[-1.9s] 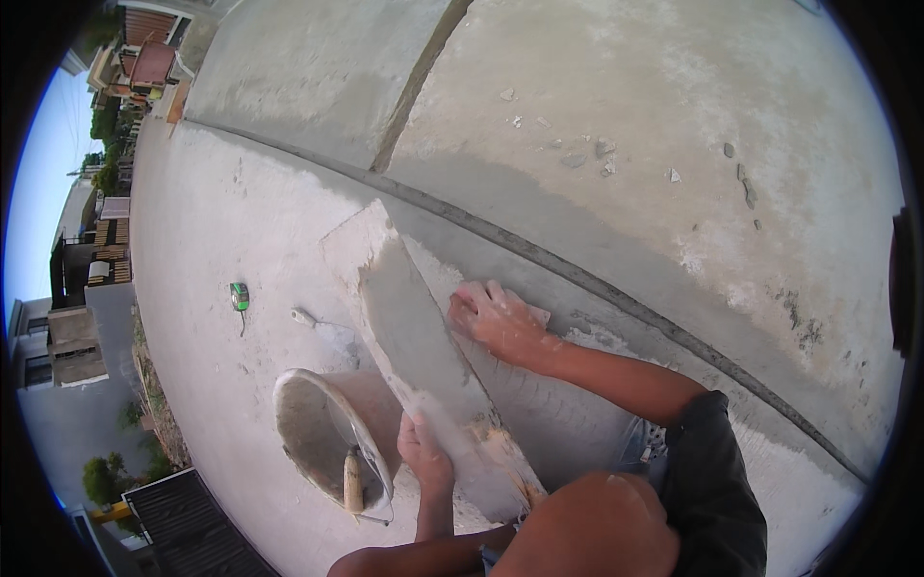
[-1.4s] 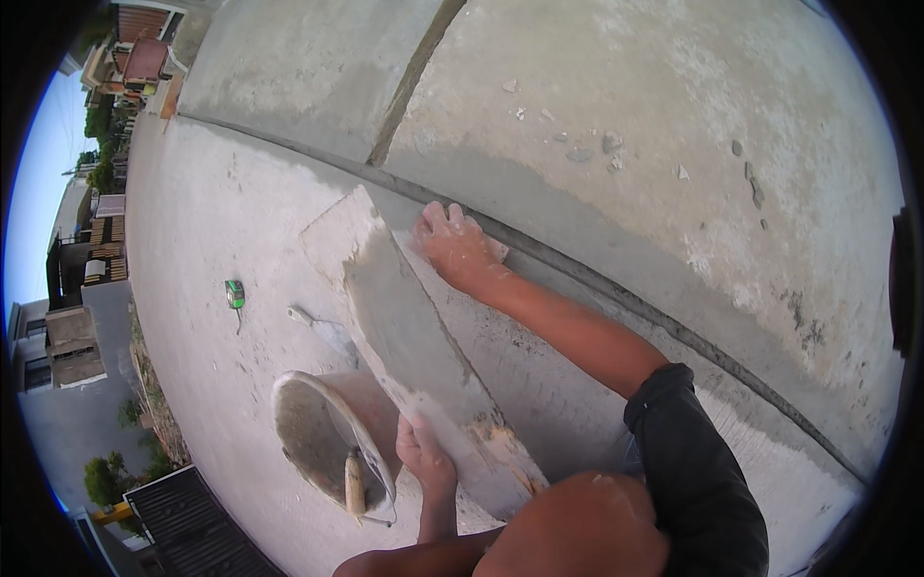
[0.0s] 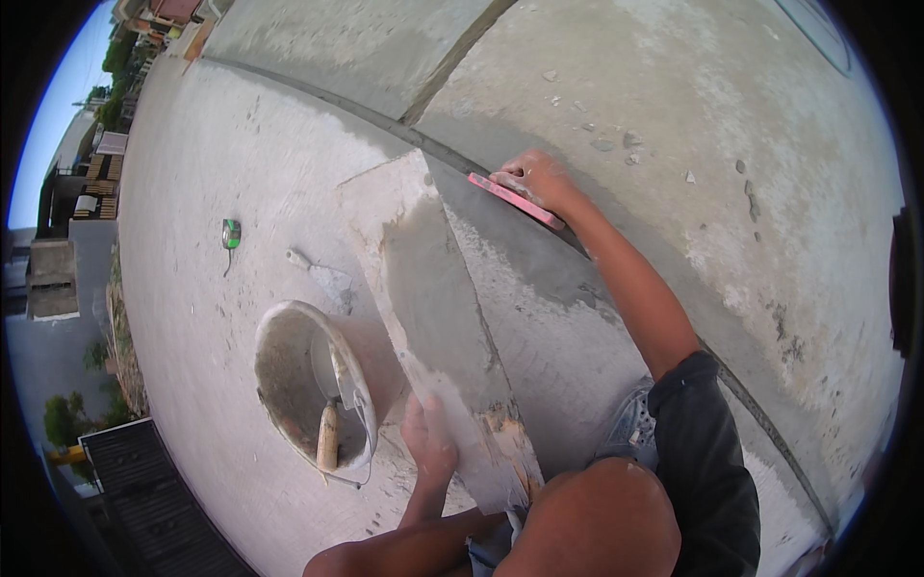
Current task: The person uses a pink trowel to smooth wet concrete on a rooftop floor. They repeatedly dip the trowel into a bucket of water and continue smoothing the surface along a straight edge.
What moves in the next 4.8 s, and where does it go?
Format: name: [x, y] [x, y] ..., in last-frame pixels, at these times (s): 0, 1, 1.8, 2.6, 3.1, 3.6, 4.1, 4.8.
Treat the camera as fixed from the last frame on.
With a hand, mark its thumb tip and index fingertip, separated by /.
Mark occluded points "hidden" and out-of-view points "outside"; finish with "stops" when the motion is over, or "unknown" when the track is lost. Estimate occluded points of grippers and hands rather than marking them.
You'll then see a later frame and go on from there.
pink plastic float trowel: [515, 199] [580, 244] [643, 296] [748, 338] [521, 330] [577, 325] [701, 403] [627, 333]
cement-smeared wooden plank: [437, 310] [439, 319] [453, 316] [460, 313] [487, 307] [520, 307] [544, 303] [453, 328]
left hand: [429, 398]/[436, 378] [422, 398]/[430, 378] [430, 390]/[436, 368] [438, 380]/[447, 361] [462, 370]/[470, 356] [484, 357]/[496, 340] [514, 329]/[524, 316] [439, 389]/[448, 373]
right hand: [494, 178]/[501, 179] [563, 221]/[564, 221] [628, 273]/[625, 269] [750, 318]/[730, 318] [525, 336]/[519, 311] [573, 316]/[560, 285] [710, 371]/[701, 343] [615, 334]/[622, 310]

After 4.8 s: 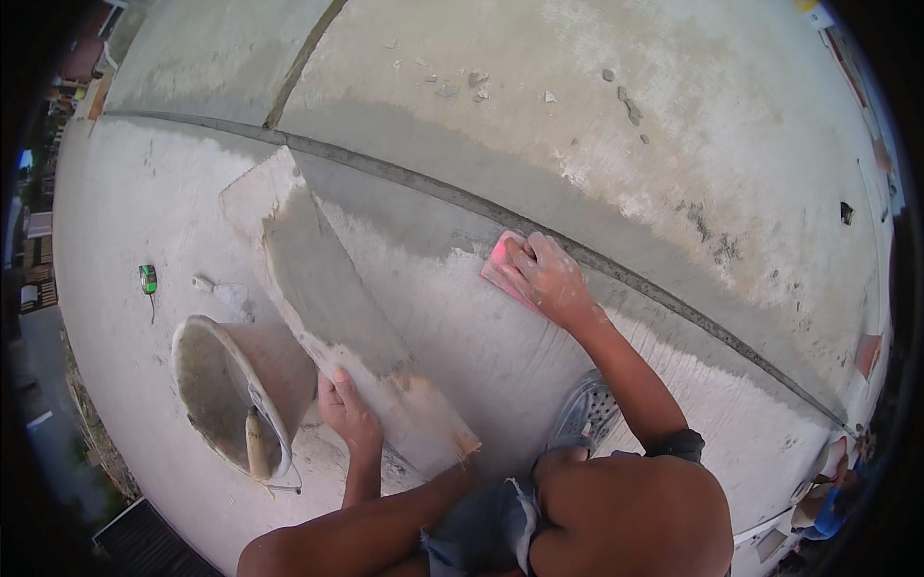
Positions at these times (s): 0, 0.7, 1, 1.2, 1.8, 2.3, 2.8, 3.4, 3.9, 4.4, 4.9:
pink plastic float trowel: [520, 273] [501, 270] [495, 299] [487, 263] [549, 331] [577, 328] [572, 299] [533, 333] [483, 264] [487, 302] [516, 308]
cement-smeared wooden plank: [336, 310] [333, 303] [335, 307] [340, 301] [351, 298] [355, 307] [367, 297] [355, 306] [335, 303] [341, 301] [372, 298]
left hand: [336, 374]/[345, 356] [340, 372]/[346, 353] [340, 374]/[345, 355] [340, 374]/[346, 355] [351, 370]/[358, 351] [354, 376]/[363, 357] [362, 369]/[370, 352] [356, 369]/[364, 353] [339, 367]/[346, 348] [339, 362]/[347, 345] [359, 344]/[375, 333]
right hand: [507, 277]/[508, 251] [489, 266]/[494, 251] [476, 284]/[474, 266] [470, 258]/[471, 242] [538, 325]/[534, 300] [562, 326]/[560, 305] [555, 307]/[551, 283] [519, 310]/[514, 289] [467, 263]/[470, 245] [468, 292]/[464, 267] [476, 286]/[474, 274]

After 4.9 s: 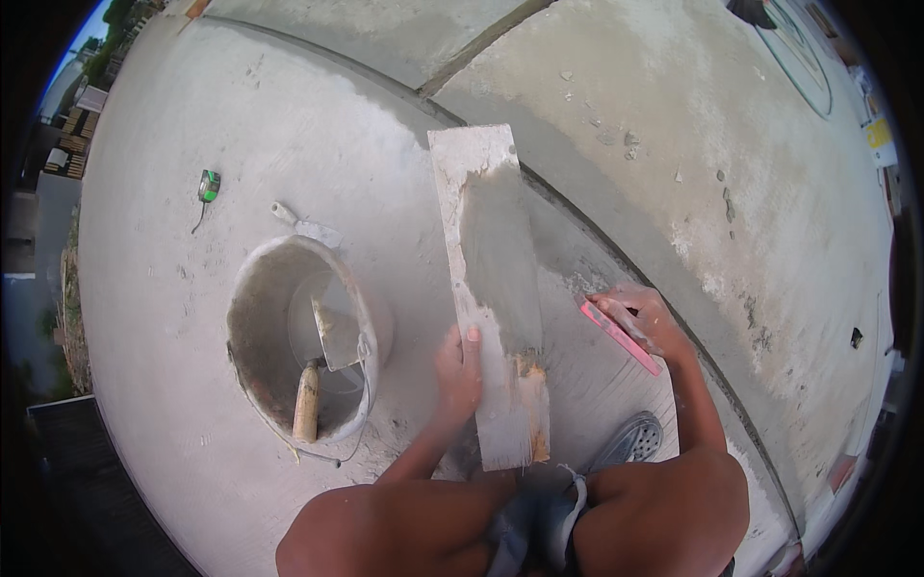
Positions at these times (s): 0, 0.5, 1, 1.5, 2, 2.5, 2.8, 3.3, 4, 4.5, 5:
pink plastic float trowel: [621, 335] [573, 308] [613, 318] [578, 316] [577, 299] [607, 320] [568, 303] [362, 317] [345, 313] [590, 329] [584, 294]
cement-smeared wooden plank: [494, 288] [534, 319] [479, 288] [455, 288] [472, 291] [466, 298] [475, 300] [469, 257] [480, 312] [438, 302] [441, 298]
left hand: [469, 327]/[479, 323] [503, 332]/[511, 334] [453, 325]/[463, 323] [438, 336]/[449, 331] [451, 339]/[461, 332] [450, 345]/[459, 341] [463, 340]/[467, 335] [471, 338]/[470, 329] [472, 346]/[467, 337] [434, 350]/[430, 336] [439, 347]/[434, 335]
right hand: [597, 307]/[591, 298] [554, 278]/[548, 273] [612, 288]/[601, 279] [568, 305]/[569, 281] [573, 296]/[580, 274] [592, 302]/[598, 289] [533, 272]/[525, 258] [332, 317]/[333, 301] [326, 292]/[306, 289] [586, 310]/[580, 284] [586, 301]/[585, 279]

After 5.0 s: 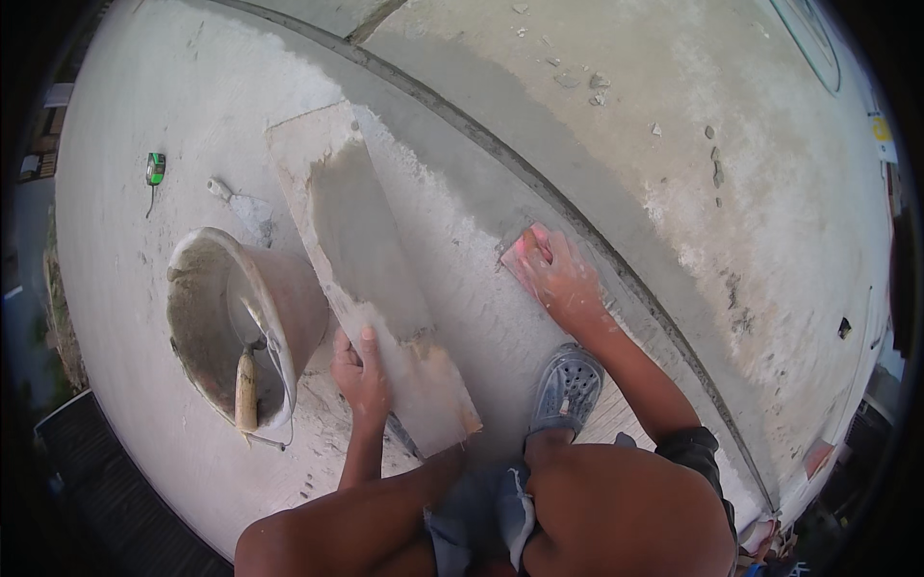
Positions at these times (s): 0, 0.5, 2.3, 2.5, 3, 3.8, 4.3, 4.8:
pink plastic float trowel: [531, 264] [573, 315] [594, 297] [585, 289] [627, 327] [617, 324] [642, 348] [646, 351]
cement-smeared wooden plank: [367, 274] [377, 269] [392, 263] [398, 265] [397, 262] [412, 248] [406, 243] [402, 249]
left hand: [365, 330]/[364, 314] [372, 327]/[371, 311] [378, 326]/[379, 310] [382, 322]/[383, 307] [387, 321]/[389, 309] [398, 307]/[401, 296] [395, 311]/[394, 297] [391, 315]/[394, 303]
right hand: [534, 272]/[532, 247] [550, 291]/[553, 265] [591, 306]/[598, 284] [582, 287]/[585, 270] [624, 330]/[629, 308] [615, 331]/[620, 305] [637, 352]/[641, 333] [639, 351]/[645, 336]

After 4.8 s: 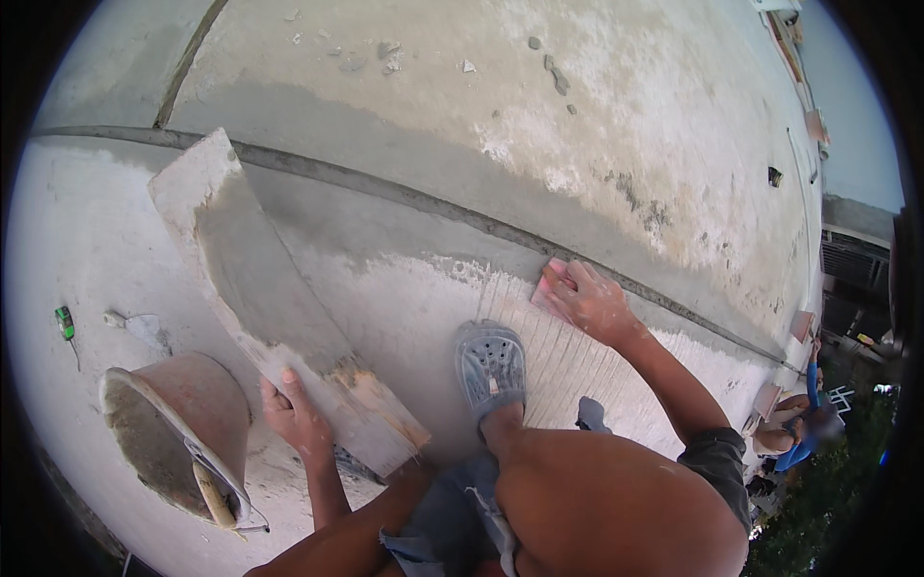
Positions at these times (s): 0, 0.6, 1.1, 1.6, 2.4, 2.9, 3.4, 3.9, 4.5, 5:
pink plastic float trowel: [560, 291] [449, 306] [507, 296] [373, 220] [629, 324] [633, 319] [612, 315] [483, 335] [674, 339] [593, 328]
cement-smeared wooden plank: [267, 303] [298, 294] [262, 313] [271, 311] [276, 297] [283, 294] [312, 292] [254, 293] [280, 301] [281, 307]
left hand: [283, 370]/[285, 355] [301, 362]/[302, 345] [271, 378]/[271, 355] [279, 374]/[279, 357] [286, 370]/[286, 351] [294, 367]/[294, 349] [318, 362]/[316, 346] [266, 365]/[273, 343] [286, 365]/[287, 349] [295, 369]/[295, 353]
right hand: [552, 294]/[551, 276] [455, 297]/[436, 266] [492, 294]/[473, 271] [355, 230]/[358, 213] [620, 327]/[620, 313] [628, 323]/[624, 306] [609, 301]/[604, 274] [483, 327]/[462, 304] [682, 319]/[671, 321] [598, 296]/[593, 301]

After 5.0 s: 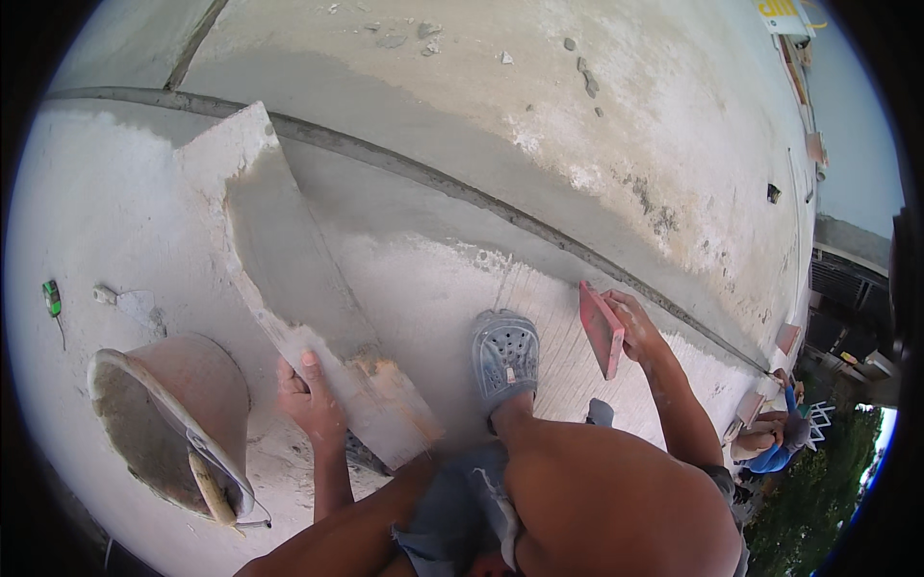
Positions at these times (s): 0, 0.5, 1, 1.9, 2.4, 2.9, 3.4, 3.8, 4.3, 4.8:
pink plastic float trowel: [601, 329] [179, 440] [189, 463] [604, 338] [548, 323] [565, 310] [598, 303] [619, 334] [635, 336] [645, 338]
cement-smeared wooden plank: [294, 286] [328, 287] [306, 287] [270, 298] [294, 277] [287, 291] [292, 300] [297, 304] [297, 294] [289, 284]
left hand: [306, 353]/[304, 336] [336, 339]/[326, 325] [331, 345]/[328, 329] [276, 351]/[274, 332] [294, 339]/[292, 321] [287, 347]/[291, 333] [287, 351]/[289, 336] [295, 356]/[296, 338] [298, 352]/[298, 337] [293, 356]/[292, 340]
right hand: [608, 298]/[601, 303] [182, 438]/[159, 427] [175, 460]/[174, 443] [619, 318]/[616, 311] [570, 299]/[581, 294] [592, 291]/[595, 296] [600, 313]/[591, 289] [610, 338]/[608, 314] [630, 339]/[625, 319] [641, 341]/[637, 323]

